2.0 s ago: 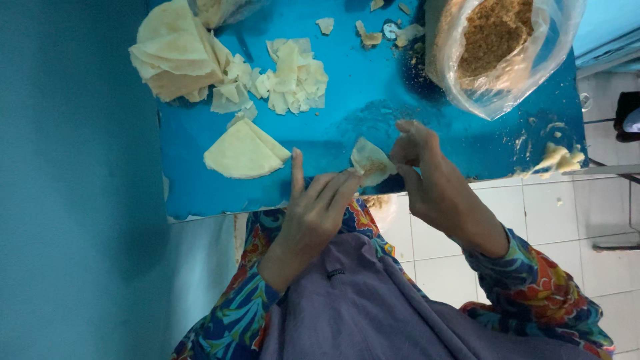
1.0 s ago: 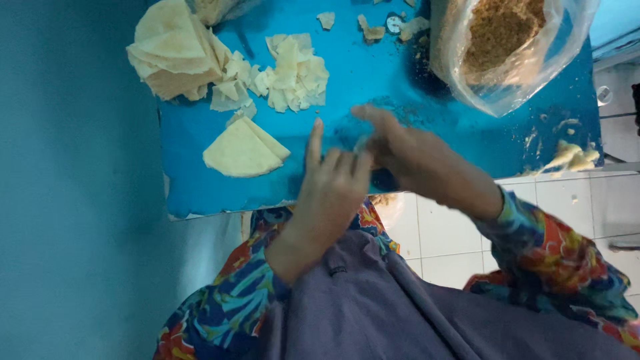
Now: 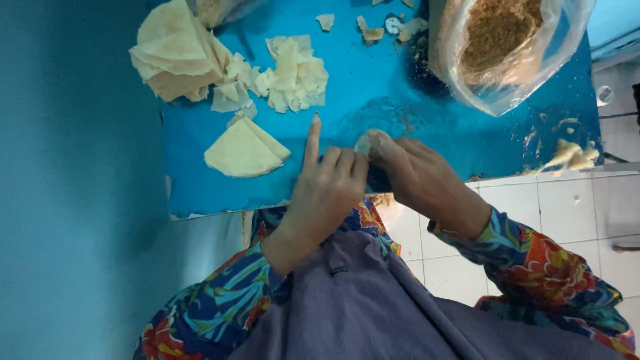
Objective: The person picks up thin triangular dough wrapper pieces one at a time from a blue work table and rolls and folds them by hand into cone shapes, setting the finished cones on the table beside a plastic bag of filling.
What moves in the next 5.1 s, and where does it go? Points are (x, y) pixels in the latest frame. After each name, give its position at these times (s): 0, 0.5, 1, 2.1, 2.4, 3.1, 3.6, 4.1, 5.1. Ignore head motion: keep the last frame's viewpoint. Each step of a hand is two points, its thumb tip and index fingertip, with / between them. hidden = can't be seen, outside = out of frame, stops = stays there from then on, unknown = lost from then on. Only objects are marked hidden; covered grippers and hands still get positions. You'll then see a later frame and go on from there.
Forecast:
thin dough wrapper: (364, 147) (367, 150) (397, 144) (443, 135) stops
small stack of triangular dough wrappers: (245, 151) (245, 151) (256, 150) (276, 138) (285, 139) (274, 139) (272, 148) stops
left hand: (350, 166)/(354, 156) (372, 155)/(364, 113) (245, 153)/(216, 124) (279, 158)/(263, 124) (286, 156)/(273, 119) (303, 166)/(310, 142) (344, 188)/(355, 177) (345, 187)/(355, 176) (342, 179)/(349, 170)
right hand: (381, 169)/(374, 139) (385, 160)/(373, 123) (410, 146)/(424, 104) (290, 162)/(293, 111) (305, 147)/(312, 101) (384, 167)/(378, 137) (399, 158)/(356, 140) (421, 144)/(391, 136) (444, 102)/(454, 74)

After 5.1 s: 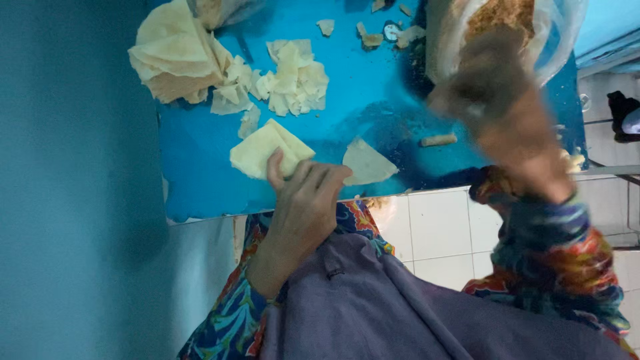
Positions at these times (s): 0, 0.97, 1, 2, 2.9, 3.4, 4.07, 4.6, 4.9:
thin dough wrapper: (367, 164) (370, 162) (369, 163) (367, 160) (361, 150) (364, 155) (363, 154) (443, 144) (443, 144)
left hand: (339, 183)/(346, 173) (346, 182)/(352, 171) (346, 182)/(352, 171) (357, 160)/(359, 154) (349, 166)/(353, 165) (354, 188)/(352, 169) (254, 157)/(243, 126) (239, 153)/(231, 129) (254, 155)/(247, 131)
right hand: (440, 107)/(450, 80) (400, 170)/(402, 129) (401, 169)/(402, 128) (370, 164)/(362, 114) (377, 163)/(371, 127) (392, 174)/(377, 153) (366, 159)/(379, 120) (310, 189)/(310, 153) (281, 157)/(279, 109)

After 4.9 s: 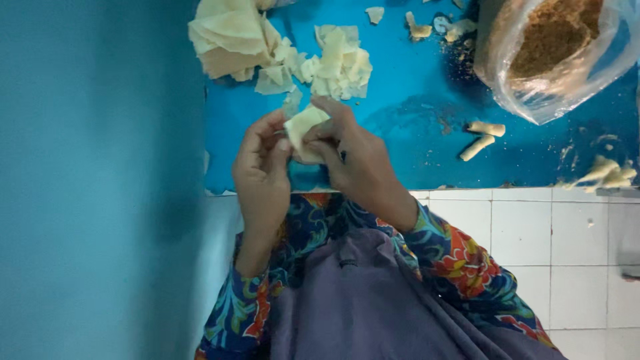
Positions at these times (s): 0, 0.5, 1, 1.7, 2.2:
thin dough wrapper: hidden hidden (456, 122) (392, 158) (394, 157)
left hand: (286, 140)/(281, 116) (311, 137)/(299, 118) (304, 144)/(298, 130) (392, 168)/(386, 151) (385, 171)/(382, 150)
right hand: (312, 144)/(316, 95) (329, 135)/(336, 89) (471, 117)/(501, 63) (405, 168)/(434, 116) (410, 165)/(440, 123)

